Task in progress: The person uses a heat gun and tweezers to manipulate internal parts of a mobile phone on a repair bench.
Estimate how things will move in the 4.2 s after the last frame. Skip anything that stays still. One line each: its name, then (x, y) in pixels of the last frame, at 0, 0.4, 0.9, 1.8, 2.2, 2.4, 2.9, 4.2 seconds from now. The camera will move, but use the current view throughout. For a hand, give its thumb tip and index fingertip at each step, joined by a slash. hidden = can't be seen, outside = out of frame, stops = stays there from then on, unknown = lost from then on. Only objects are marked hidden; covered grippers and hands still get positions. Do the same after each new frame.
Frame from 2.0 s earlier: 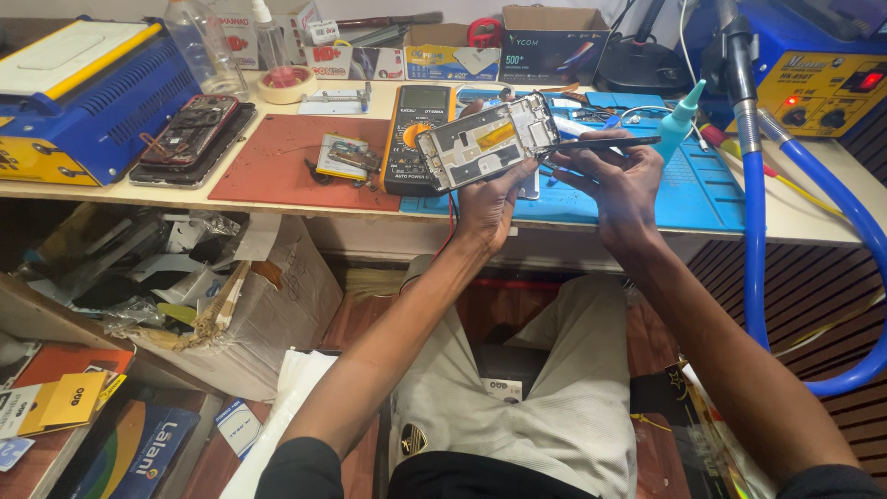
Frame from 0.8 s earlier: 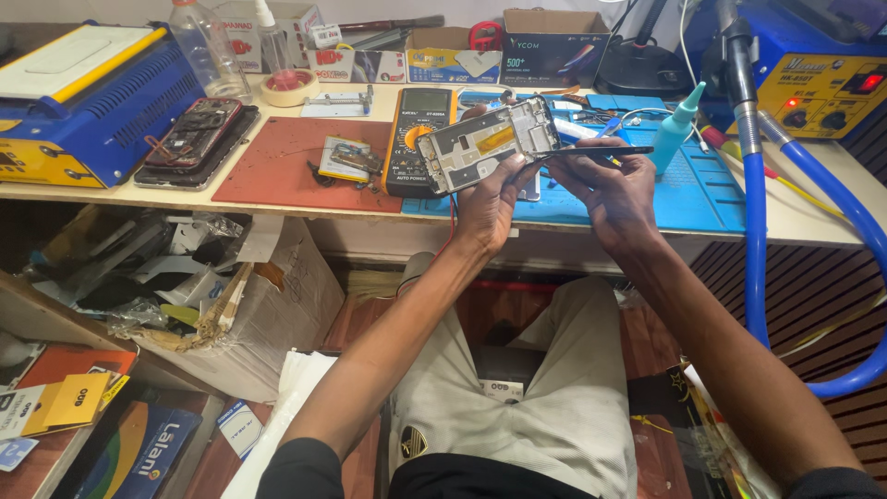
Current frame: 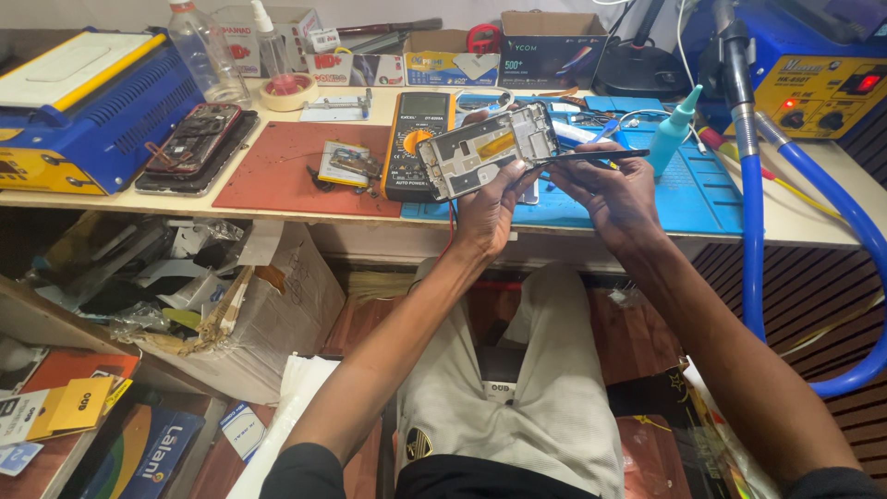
opened phone chassis: (489, 150) (490, 152) (491, 152) (517, 155) (522, 203) (520, 189) stops
dark metal tweezers: (596, 155) (595, 157) (618, 141) (634, 121) (601, 128) (646, 115) (616, 144) (597, 161)
left hand: (518, 167)/(485, 122) (519, 167)/(484, 122) (526, 168)/(485, 121) (459, 95)/(522, 109) (538, 189)/(556, 150) (532, 176)/(526, 114) (520, 172)/(506, 115) (527, 164)/(510, 111)
right hand: (577, 161)/(579, 152) (576, 164)/(577, 153) (592, 148)/(596, 138) (610, 124)/(619, 117) (593, 130)/(600, 123) (613, 120)/(623, 110) (579, 150)/(582, 145) (559, 155)/(569, 156)

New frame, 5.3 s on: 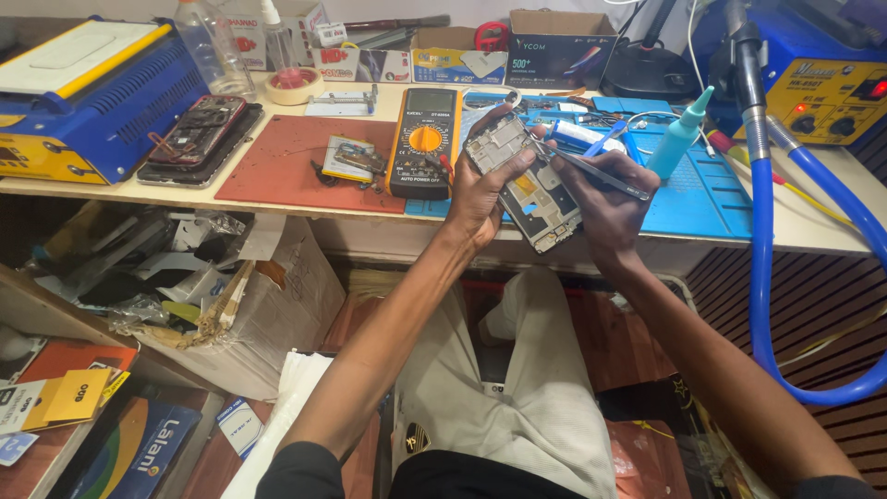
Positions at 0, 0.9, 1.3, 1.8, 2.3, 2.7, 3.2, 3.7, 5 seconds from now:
opened phone chassis: (524, 182) (535, 187) (534, 187) (533, 186) (532, 186) (533, 185) (533, 186) (514, 164) (529, 172)
dark metal tweezers: (597, 173) (611, 167) (609, 168) (608, 171) (606, 176) (606, 174) (606, 173) (637, 154) (642, 134)
left hand: (531, 159)/(512, 108) (541, 163)/(521, 109) (541, 163)/(520, 109) (540, 162)/(519, 109) (539, 162)/(519, 110) (539, 161)/(517, 109) (539, 161)/(518, 110) (537, 143)/(518, 116) (555, 163)/(530, 119)
right hand: (562, 164)/(569, 166) (579, 158)/(587, 161) (577, 159)/(585, 162) (576, 160)/(583, 164) (566, 158)/(579, 166) (572, 160)/(583, 165) (569, 157)/(582, 160) (592, 141)/(602, 134) (601, 134)/(611, 129)

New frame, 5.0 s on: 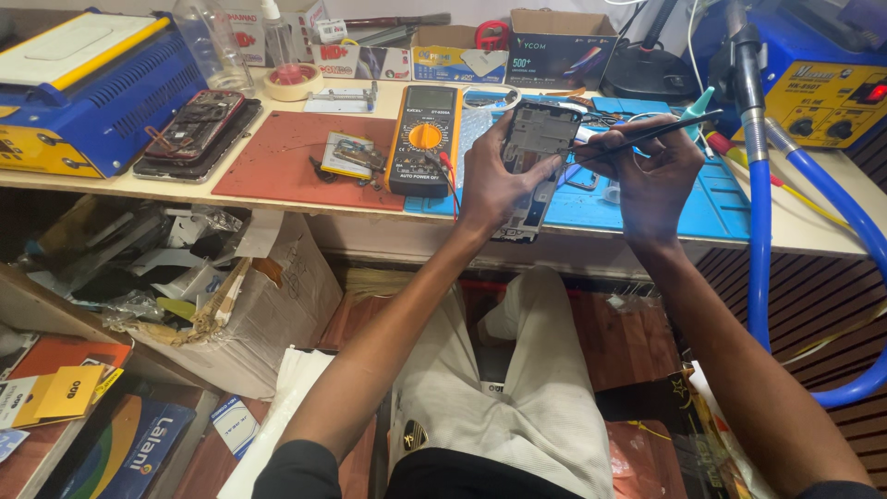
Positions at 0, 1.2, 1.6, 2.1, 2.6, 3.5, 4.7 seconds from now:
opened phone chassis: (532, 171) (532, 174) (532, 176) (535, 177) (538, 172) (520, 181) (518, 187)
dark metal tweezers: (647, 133) (645, 135) (644, 136) (642, 138) (658, 133) (665, 134) (620, 132)
left hand: (559, 161)/(535, 117) (560, 163)/(549, 124) (559, 164)/(543, 120) (559, 166)/(543, 123) (563, 165)/(538, 118) (539, 151)/(538, 142) (524, 159)/(532, 139)
right hand: (606, 133)/(617, 128) (600, 132)/(609, 136) (598, 135)/(608, 137) (602, 134)/(612, 137) (610, 131)/(618, 135) (618, 121)/(625, 120) (576, 147)/(570, 146)

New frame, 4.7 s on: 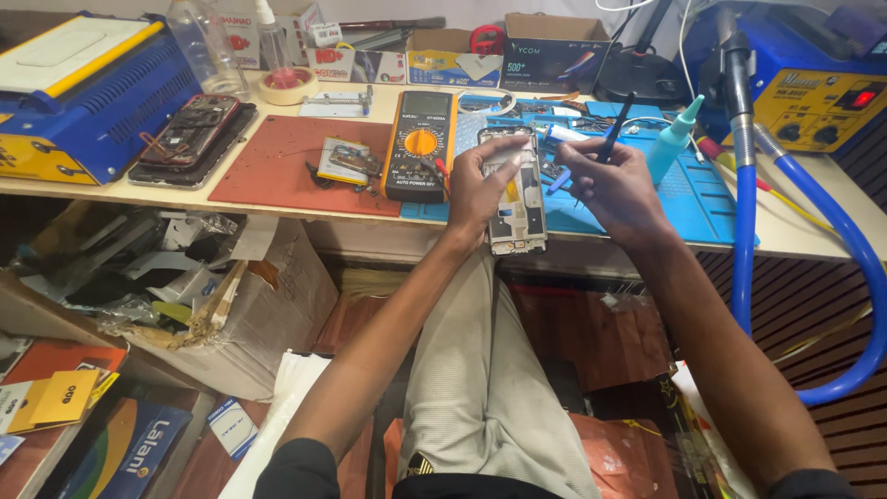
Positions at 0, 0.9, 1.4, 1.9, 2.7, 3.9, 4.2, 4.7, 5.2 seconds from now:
opened phone chassis: (513, 190) (535, 191) (517, 193) (517, 193) (513, 189) (527, 165) (529, 160) (534, 139) (539, 166)
dark metal tweezers: (613, 134) (612, 138) (605, 144) (583, 155) hidden hidden hidden (640, 154) (672, 133)
left hand: (518, 162)/(527, 142) (531, 171)/(518, 132) (542, 152)/(545, 143) (367, 137)/(362, 136) (393, 118)/(389, 108) (477, 123)/(465, 99) (482, 135)/(469, 104) (483, 143)/(474, 105) (527, 181)/(539, 150)
right hand: (570, 149)/(564, 149) (566, 151)/(560, 147) (555, 159)/(546, 148) (552, 173)/(552, 158) (522, 206)/(547, 171) (535, 211)/(558, 132) (549, 208)/(555, 118) (617, 126)/(599, 110) (633, 122)/(614, 106)

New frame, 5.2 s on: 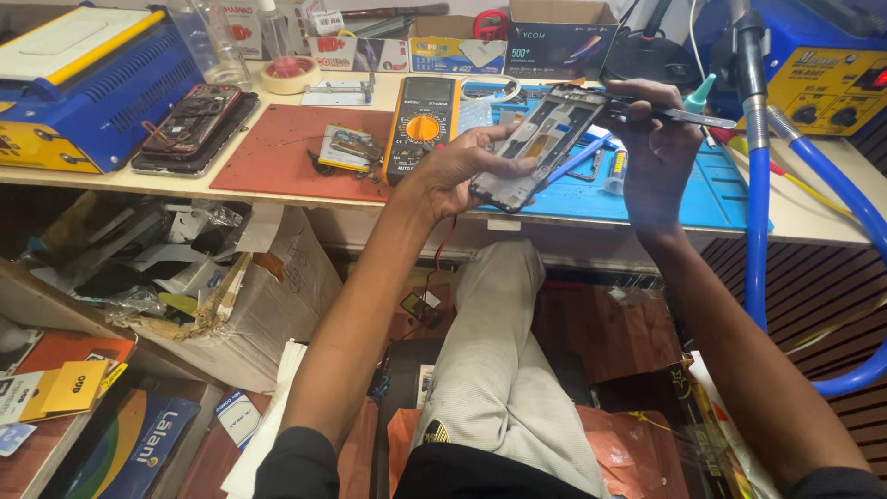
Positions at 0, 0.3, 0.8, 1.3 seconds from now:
opened phone chassis: (539, 148) (541, 151) (523, 139) (514, 129)
dark metal tweezers: (679, 116) (674, 120) (671, 119) (599, 141)
left hand: (529, 168)/(542, 137) (535, 169)/(545, 130) (533, 160)/(541, 116) (529, 148)/(515, 103)
right hand: (639, 105)/(619, 89) (629, 107)/(611, 94) (637, 107)/(614, 99) (560, 155)/(560, 139)

